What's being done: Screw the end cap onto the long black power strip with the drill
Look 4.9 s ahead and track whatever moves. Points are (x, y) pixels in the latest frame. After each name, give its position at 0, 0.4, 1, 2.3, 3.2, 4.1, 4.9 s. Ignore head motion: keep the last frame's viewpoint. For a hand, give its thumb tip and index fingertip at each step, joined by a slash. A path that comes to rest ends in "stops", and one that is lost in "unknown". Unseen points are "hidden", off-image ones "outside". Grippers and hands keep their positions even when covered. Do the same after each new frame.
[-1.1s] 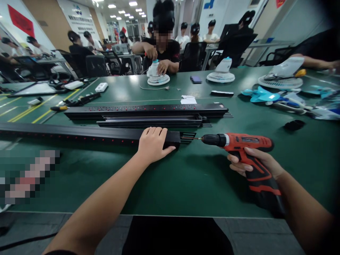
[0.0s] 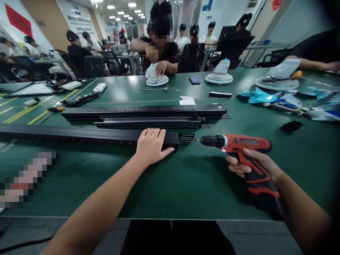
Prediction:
right hand: (241, 149)/(237, 161) (241, 150)/(236, 161) (241, 149)/(235, 161) (241, 150)/(235, 160) (242, 150)/(235, 159) (241, 150)/(235, 159) (242, 150)/(233, 155)

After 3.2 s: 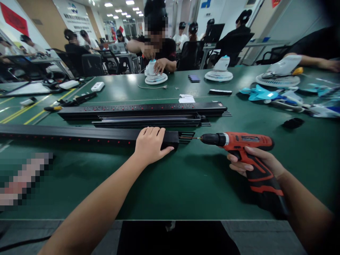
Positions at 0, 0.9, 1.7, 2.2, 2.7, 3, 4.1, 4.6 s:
right hand: (244, 148)/(237, 158) (243, 148)/(236, 157) (244, 148)/(235, 153) (243, 149)/(234, 152) (243, 149)/(236, 153) (244, 148)/(233, 151) (243, 149)/(236, 156) (243, 149)/(236, 154)

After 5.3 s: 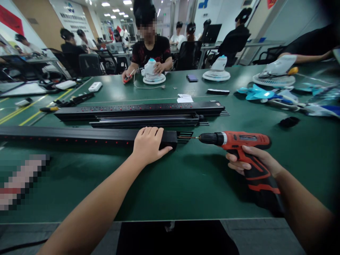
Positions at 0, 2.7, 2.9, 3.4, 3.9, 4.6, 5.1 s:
right hand: (241, 148)/(235, 156) (242, 146)/(229, 156) (243, 145)/(233, 156) (241, 145)/(229, 149) (242, 148)/(228, 147) (241, 150)/(227, 150) (238, 149)/(229, 152)

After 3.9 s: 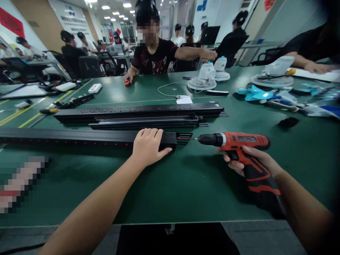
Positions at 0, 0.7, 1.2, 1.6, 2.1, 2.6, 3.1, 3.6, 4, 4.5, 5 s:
right hand: (242, 149)/(227, 148) (240, 151)/(227, 151) (237, 150)/(229, 154) (247, 148)/(231, 152) (252, 147)/(231, 149) (250, 148)/(232, 150) (247, 144)/(231, 147) (247, 148)/(234, 150) (242, 149)/(235, 150) (241, 151)/(234, 150) (241, 152)/(236, 152)

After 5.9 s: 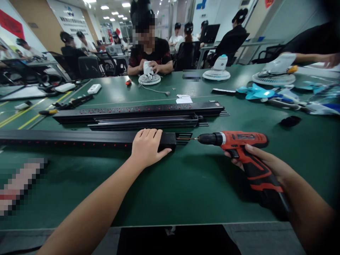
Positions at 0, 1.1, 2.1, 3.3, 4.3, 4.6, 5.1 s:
right hand: (240, 151)/(231, 147) (246, 145)/(228, 147) (244, 149)/(233, 157) (246, 149)/(233, 154) (245, 147)/(230, 149) (244, 147)/(232, 151) (244, 147)/(232, 152)

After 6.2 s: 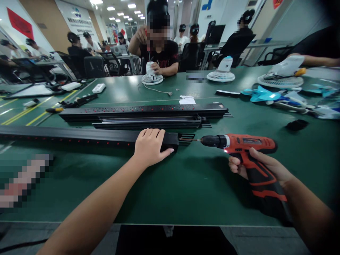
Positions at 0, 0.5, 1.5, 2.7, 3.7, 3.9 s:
right hand: (247, 150)/(236, 155) (249, 150)/(238, 157) (249, 150)/(237, 156) (252, 146)/(232, 147) (247, 150)/(236, 157) (246, 150)/(235, 158)

